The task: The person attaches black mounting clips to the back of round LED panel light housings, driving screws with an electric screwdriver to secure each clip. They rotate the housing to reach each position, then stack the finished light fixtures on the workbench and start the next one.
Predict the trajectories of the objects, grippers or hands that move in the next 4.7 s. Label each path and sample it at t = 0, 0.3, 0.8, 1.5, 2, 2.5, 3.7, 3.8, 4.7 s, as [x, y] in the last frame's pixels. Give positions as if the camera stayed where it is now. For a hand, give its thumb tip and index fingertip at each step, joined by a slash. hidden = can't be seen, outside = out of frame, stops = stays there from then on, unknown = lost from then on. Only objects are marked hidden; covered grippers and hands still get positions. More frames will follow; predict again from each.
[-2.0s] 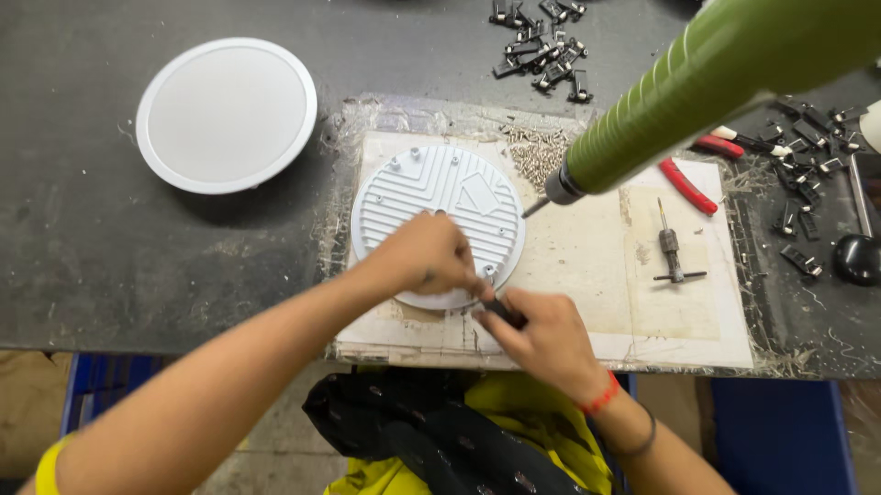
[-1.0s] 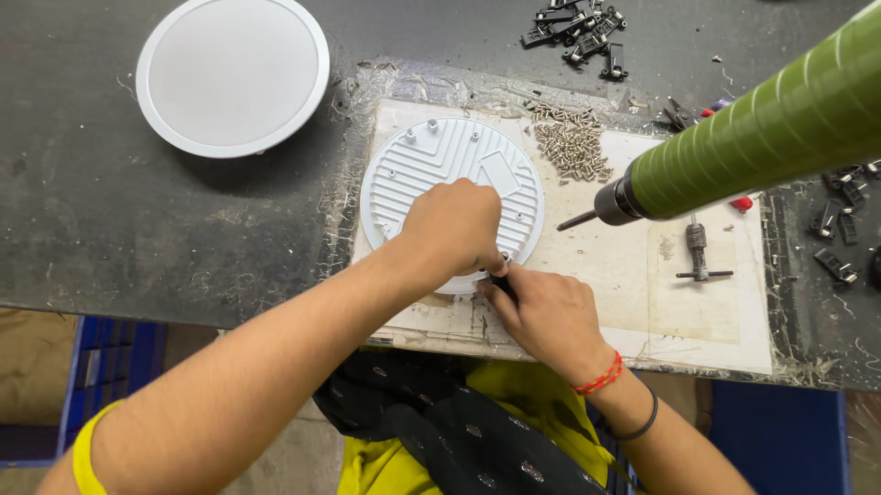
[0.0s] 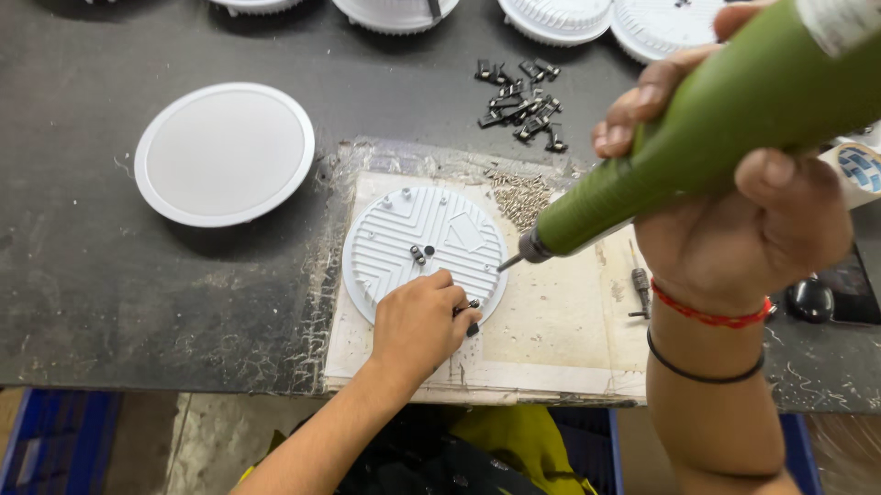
white round LED panel housing: [425, 261] [423, 259] [423, 255] [420, 249] [419, 250] [423, 255] [416, 249] [417, 251] [409, 342]
green electric screwdriver: [702, 135] [673, 157] [630, 242] [613, 255] [601, 239] [605, 269] [578, 268] [576, 270] [683, 239]
black spring mounting clip: [471, 319] [474, 319] [480, 311] [486, 308] [488, 307] [408, 196] stops
left hand: [476, 315]/[459, 314] [477, 315]/[462, 314] [480, 316]/[464, 313] [481, 316]/[466, 313] [481, 315]/[466, 314] [491, 320]/[432, 255] [488, 328]/[431, 252] [486, 326]/[430, 253] [341, 325]/[326, 299]
right hand: [760, 156]/[721, 53] [685, 184]/[715, 77] [635, 212]/[665, 187] [623, 236]/[640, 192] [600, 225]/[621, 183] [605, 243]/[635, 196] [591, 262]/[593, 214] [589, 254]/[590, 203] [716, 221]/[717, 191]

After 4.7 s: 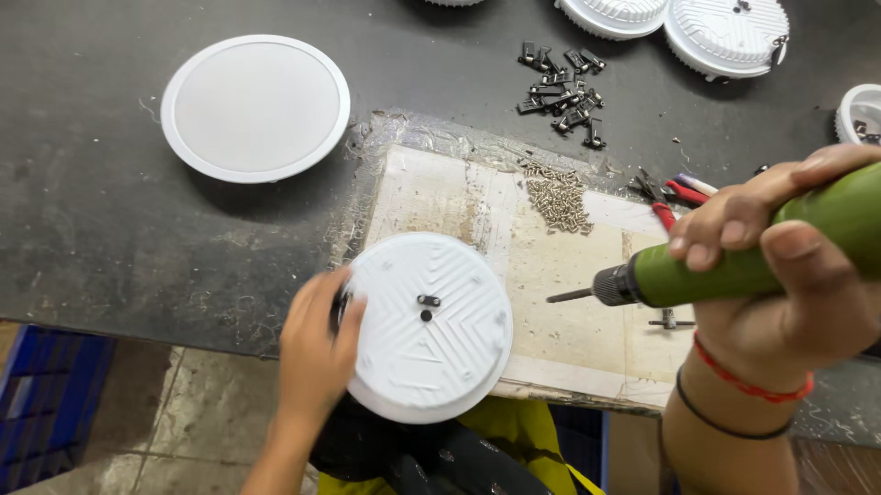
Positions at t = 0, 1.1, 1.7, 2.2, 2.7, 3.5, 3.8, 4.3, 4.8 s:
white round LED panel housing: [424, 326] [447, 246] [450, 253] [458, 245] [462, 244] [460, 244] [466, 234] stops
green electric screwdriver: [743, 254] [701, 276] [710, 283] [757, 149] stops
black spring mounting clip: hidden hidden hidden hidden hidden [505, 45] [553, 68] [494, 337] [482, 340]
left hand: [358, 301]/[345, 273] [496, 340]/[449, 256] [488, 338]/[449, 255] [473, 327]/[449, 241] [475, 323]/[450, 244] [478, 321]/[451, 246] [463, 309]/[446, 235] [477, 334]/[477, 316] [460, 345]/[461, 329]
right hand: [794, 239]/[795, 208] [632, 225]/[667, 191] [588, 262]/[625, 224] [772, 197]/[688, 128] [546, 57]/[570, 36] [507, 44]/[510, 29] [558, 87]/[554, 62] [482, 354]/[480, 336] [494, 348]/[492, 334]

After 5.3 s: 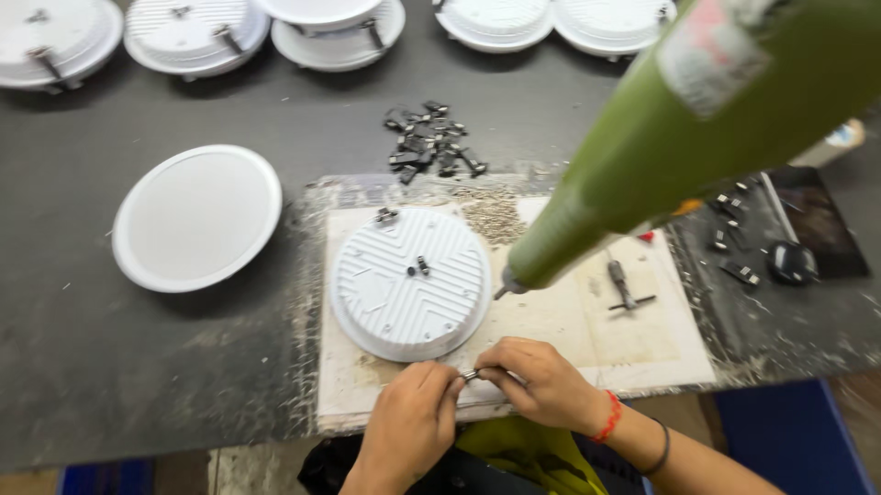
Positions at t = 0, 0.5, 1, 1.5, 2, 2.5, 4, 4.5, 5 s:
green electric screwdriver: [668, 124] [668, 124] [668, 124] [668, 124] [668, 124] [668, 124] [668, 124] [668, 124] [632, 249]
black spring mounting clip: [472, 374] [465, 358] [462, 395] [451, 344] [446, 339] [451, 346] [460, 340] [460, 338] [462, 333]
left hand: [457, 384]/[454, 380] [437, 357]/[454, 365] [465, 409]/[458, 409] [447, 334]/[435, 308] [446, 338]/[436, 338] [451, 342]/[438, 344] [463, 338]/[451, 337] [467, 336]/[454, 336] [472, 335]/[460, 336]
right hand: [488, 376]/[482, 367] [479, 371]/[476, 383] [478, 399]/[482, 408] [444, 360]/[470, 358] [528, 281]/[526, 280] [515, 235]/[517, 220] [479, 332]/[471, 321] [577, 299]/[595, 282] [556, 233]/[578, 228]

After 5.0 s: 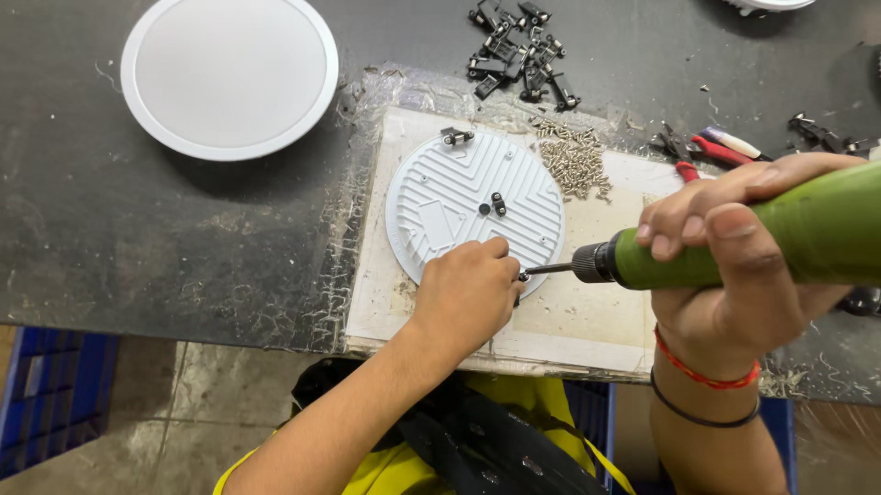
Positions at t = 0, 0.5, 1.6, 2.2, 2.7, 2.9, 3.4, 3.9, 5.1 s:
green electric screwdriver: [730, 241] [709, 245] [799, 190] [806, 148] stops
left hand: [519, 289]/[505, 287] [520, 291]/[506, 290] [508, 306]/[470, 220] [509, 303]/[470, 227] [500, 304]/[464, 230] [497, 304]/[462, 231] [497, 305]/[460, 232] [496, 305]/[460, 231] [507, 301]/[474, 229]
right hand: [741, 207]/[759, 207] [714, 211]/[751, 202] outside/[772, 160] [581, 204]/[582, 191] [575, 197]/[574, 160] [573, 204]/[574, 168] [592, 242]/[592, 233] [535, 276]/[544, 262] [511, 290]/[511, 277]

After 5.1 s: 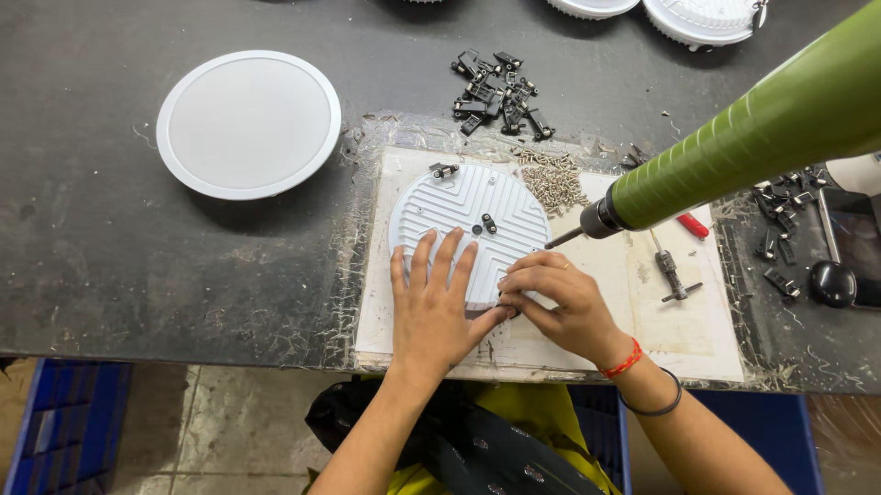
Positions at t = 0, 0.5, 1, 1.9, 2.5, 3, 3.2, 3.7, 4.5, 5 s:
white round LED panel housing: [469, 238] [470, 237] [470, 237] [472, 238] [472, 237] [474, 236] [472, 238] [481, 307] [483, 357] [272, 10]
green electric screwdriver: [736, 138] [736, 138] [736, 138] [683, 232] [665, 231] [632, 213] [674, 182] [867, 147] [668, 138] [668, 138]
left hand: [507, 313]/[470, 247] [508, 313]/[471, 247] [508, 314]/[471, 247] [515, 315]/[474, 246] [516, 315]/[475, 246] [519, 312]/[477, 244] [514, 308]/[473, 246] [487, 389]/[508, 359] [440, 398]/[418, 358] [168, 178]/[166, 177]
right hand: [509, 301]/[507, 287] [519, 304]/[508, 291] [514, 312]/[506, 301] [618, 226]/[651, 207] [587, 234]/[631, 213] [555, 245]/[593, 212] [555, 232]/[592, 197] [694, 200]/[711, 182] [564, 397]/[565, 305] [339, 78]/[330, 29]

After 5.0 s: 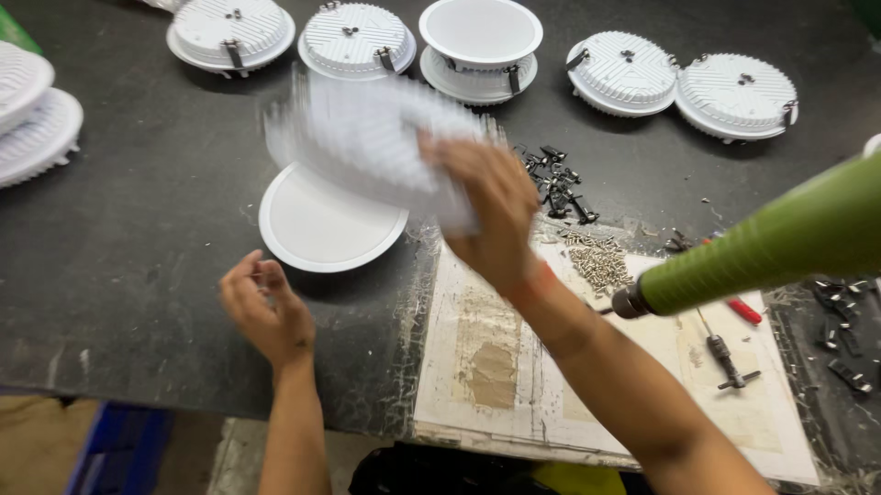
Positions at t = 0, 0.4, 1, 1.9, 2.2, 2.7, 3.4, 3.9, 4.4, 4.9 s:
white round LED panel housing: [385, 144] [443, 58] outside [486, 22] [483, 20] [476, 13] [475, 28] [475, 28] hidden hidden
white round LED panel housing: [333, 217] [333, 217] [333, 217] [333, 217] [333, 217] [333, 217] [333, 217] [330, 208] [310, 227] [441, 327]
left hand: [268, 257]/[261, 254] [306, 264]/[294, 255] [316, 268]/[309, 255] [316, 271]/[309, 256] [317, 272]/[310, 257] [318, 272]/[311, 257] [312, 268]/[306, 255] [363, 267]/[344, 231] [319, 214]/[315, 208] [393, 258]/[393, 259]

